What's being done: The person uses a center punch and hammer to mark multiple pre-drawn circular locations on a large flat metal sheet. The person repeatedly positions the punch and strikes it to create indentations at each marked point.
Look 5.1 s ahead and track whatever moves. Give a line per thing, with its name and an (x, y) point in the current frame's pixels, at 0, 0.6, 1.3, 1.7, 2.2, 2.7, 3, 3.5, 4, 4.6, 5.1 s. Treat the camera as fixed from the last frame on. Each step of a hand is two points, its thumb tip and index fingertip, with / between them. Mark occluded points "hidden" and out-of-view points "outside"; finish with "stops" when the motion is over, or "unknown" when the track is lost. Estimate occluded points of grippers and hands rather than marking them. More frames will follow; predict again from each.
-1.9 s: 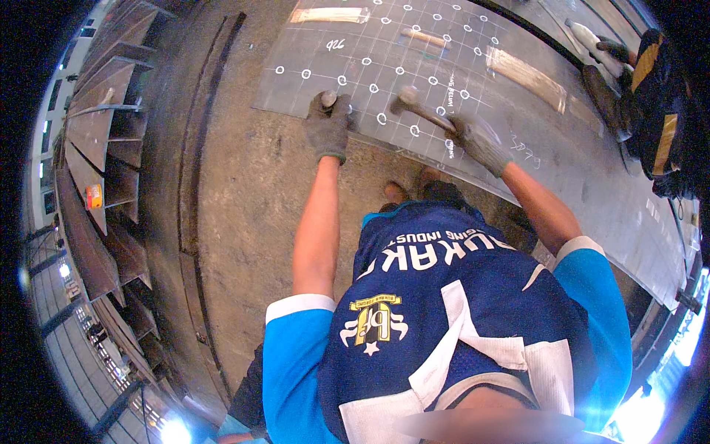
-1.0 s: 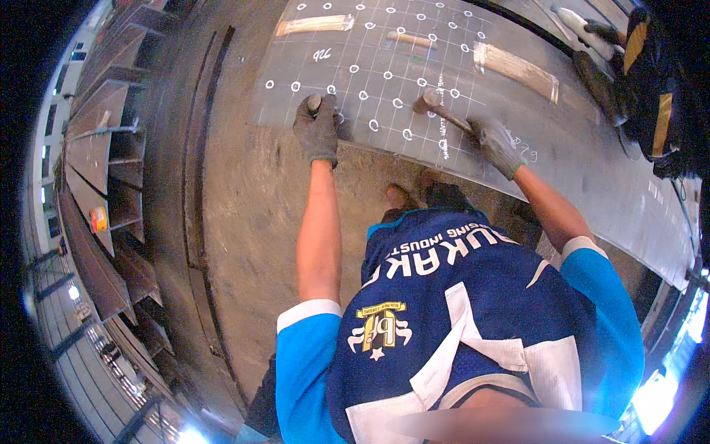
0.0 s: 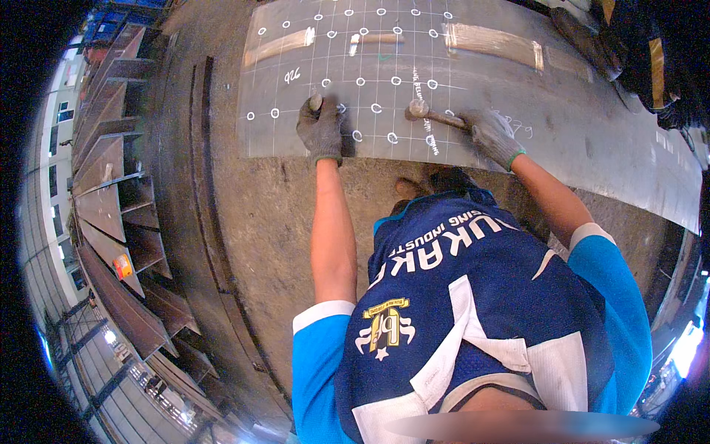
hammer: (434, 115) (418, 111) (385, 89) (439, 104) (438, 109) (418, 93) outside (423, 77) (423, 92) (421, 93) outside
metal center punch: (315, 104) (320, 102) (326, 99) (315, 95) (334, 78) (340, 76) (349, 74) (306, 88) (302, 81) (304, 81) (314, 77)
left hand: (332, 99)/(325, 99) (338, 98)/(325, 97) (339, 97)/(326, 97) (330, 89)/(321, 92) (354, 73)/(345, 75) (359, 73)/(345, 73) (362, 73)/(345, 69) (324, 78)/(318, 83) (321, 74)/(313, 77) (321, 73)/(313, 78) (329, 74)/(314, 73)
right hand: (469, 128)/(465, 123) (453, 121)/(450, 116) (425, 102)/(424, 96) (474, 119)/(472, 116) (471, 125)/(471, 121) (452, 104)/(453, 97) (382, 25)/(384, 24) (453, 95)/(454, 91) (456, 106)/(456, 101) (454, 108)/(453, 103) (329, 30)/(332, 25)

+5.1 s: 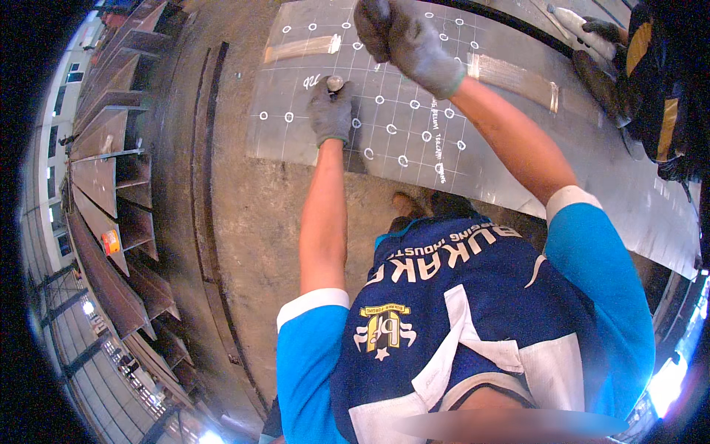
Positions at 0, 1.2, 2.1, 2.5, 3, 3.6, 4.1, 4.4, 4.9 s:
hammer: (376, 11) (425, 109) (355, 92) (337, 94) (388, 113) (388, 113) (376, 111) (252, 46) (346, 107)
metal center punch: (334, 85) (299, 115) (307, 115) (311, 110) (268, 123) (267, 117) (270, 115) (275, 112) (256, 120)
left hand: (349, 85)/(334, 82) (316, 108)/(309, 110) (320, 113)/(309, 112) (325, 110)/(311, 106) (284, 113)/(277, 117) (283, 109)/(275, 112) (285, 107)/(277, 109) (288, 106)/(277, 108) (270, 108)/(264, 112)
right hand: (365, 49)/(366, 41) (460, 123)/(453, 115) (403, 109)/(403, 100) (377, 99)/(379, 97) (425, 117)/(422, 114) (420, 114)/(422, 113) (412, 114)/(408, 108) (279, 71)/(279, 65) (382, 112)/(383, 109)

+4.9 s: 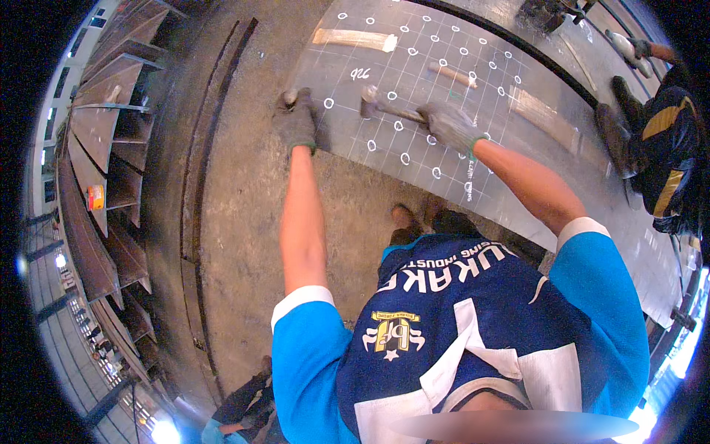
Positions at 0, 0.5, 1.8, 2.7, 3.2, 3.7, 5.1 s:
hammer: (387, 108) (396, 126) (343, 98) (469, 134) (492, 154) stops
metal center punch: (290, 99) (277, 94) (281, 91) (264, 107) (452, 40) (492, 37) (503, 51)
left hand: (309, 90)/(299, 92) (292, 88)/(284, 90) (297, 85)/(285, 86) (275, 95)/(277, 100) (465, 47)/(460, 48) (505, 46)/(499, 46) (515, 60)/(511, 58)
right hand: (423, 122)/(422, 119) (431, 134)/(429, 129) (388, 102)/(388, 97) (490, 153)/(491, 151) (513, 173)/(511, 171) stops

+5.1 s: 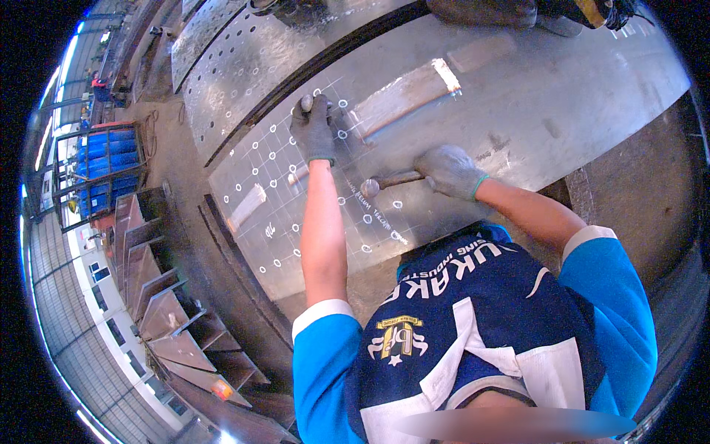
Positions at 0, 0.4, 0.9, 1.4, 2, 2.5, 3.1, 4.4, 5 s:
hammer: (389, 181) (391, 181) (392, 181) (392, 168) (334, 64) (345, 50) (325, 68) (421, 128) (419, 129)
metal center punch: (306, 104) (317, 99) (319, 99) (322, 99) (328, 96) (321, 97) (325, 97) (316, 133) (317, 133)
left hand: (321, 96)/(319, 96) (329, 95)/(329, 96) (335, 94)/(330, 95) (338, 95)/(329, 96) (343, 95)/(330, 93) (339, 95)/(334, 95) (341, 93)/(328, 93) (330, 126)/(324, 127) (332, 127)/(324, 129)
right hand: (427, 178)/(423, 171) (428, 177)/(424, 170) (429, 177)/(425, 170) (428, 166)/(423, 159) (373, 82)/(371, 73) (364, 81)/(368, 81) (361, 80)/(363, 78) (448, 138)/(445, 133) (447, 139)/(444, 134)

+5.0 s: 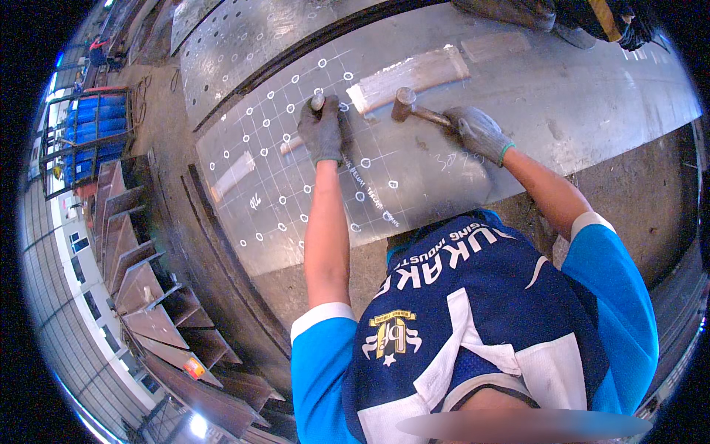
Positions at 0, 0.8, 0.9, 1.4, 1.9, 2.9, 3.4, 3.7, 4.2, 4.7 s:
hammer: (422, 112) (412, 110) (379, 96) (374, 79) (423, 112) (422, 116) (423, 116) (421, 112) outside (414, 103)
metal center punch: (317, 103) (320, 101) (322, 101) (330, 101) (281, 101) (298, 59) (299, 58) (302, 58) (312, 56) (288, 85)
left hand: (334, 99)/(325, 100) (336, 97)/(326, 97) (338, 97)/(327, 97) (341, 96)/(327, 96) (297, 92)/(295, 97) (314, 53)/(309, 56) (315, 53)/(309, 56) (317, 52)/(312, 56) (326, 52)/(310, 52) (302, 76)/(297, 78)
right hand: (449, 125)/(446, 120) (437, 122)/(434, 115) (412, 108)/(408, 100) (414, 90)/(413, 84) (454, 121)/(450, 116) (453, 125)/(448, 119) (452, 125)/(449, 121) (448, 119)/(443, 113) (337, 24)/(340, 22) (444, 108)/(439, 102)

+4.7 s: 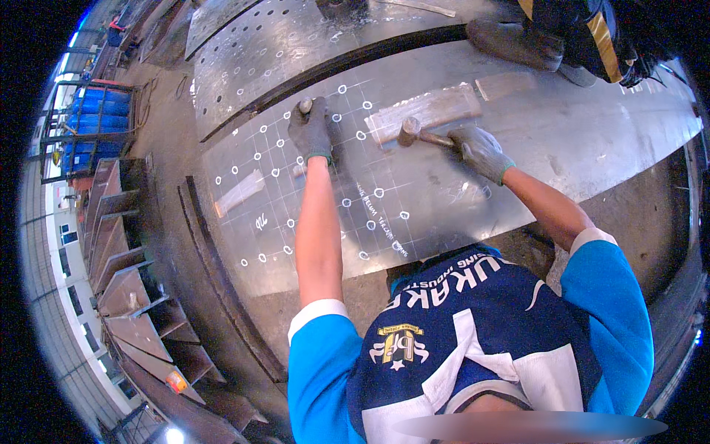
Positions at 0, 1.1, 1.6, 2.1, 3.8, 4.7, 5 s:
hammer: (427, 137) (423, 140) (330, 59) (416, 116) (306, 61) (394, 177) (394, 179)
metal center punch: (305, 107) (313, 111) (320, 109) (299, 137) (314, 144) (292, 92) (320, 77)
left hand: (321, 100)/(314, 101) (329, 106)/(319, 107) (336, 106)/(320, 104) (315, 131)/(310, 134) (329, 142)/(311, 138) (304, 91)/(302, 91) (330, 80)/(325, 77)
right hand: (456, 144)/(450, 137) (453, 143)/(446, 136) (358, 80)/(358, 77) (445, 125)/(441, 121) (328, 109)/(339, 102) (410, 198)/(416, 191) (411, 198)/(415, 191)

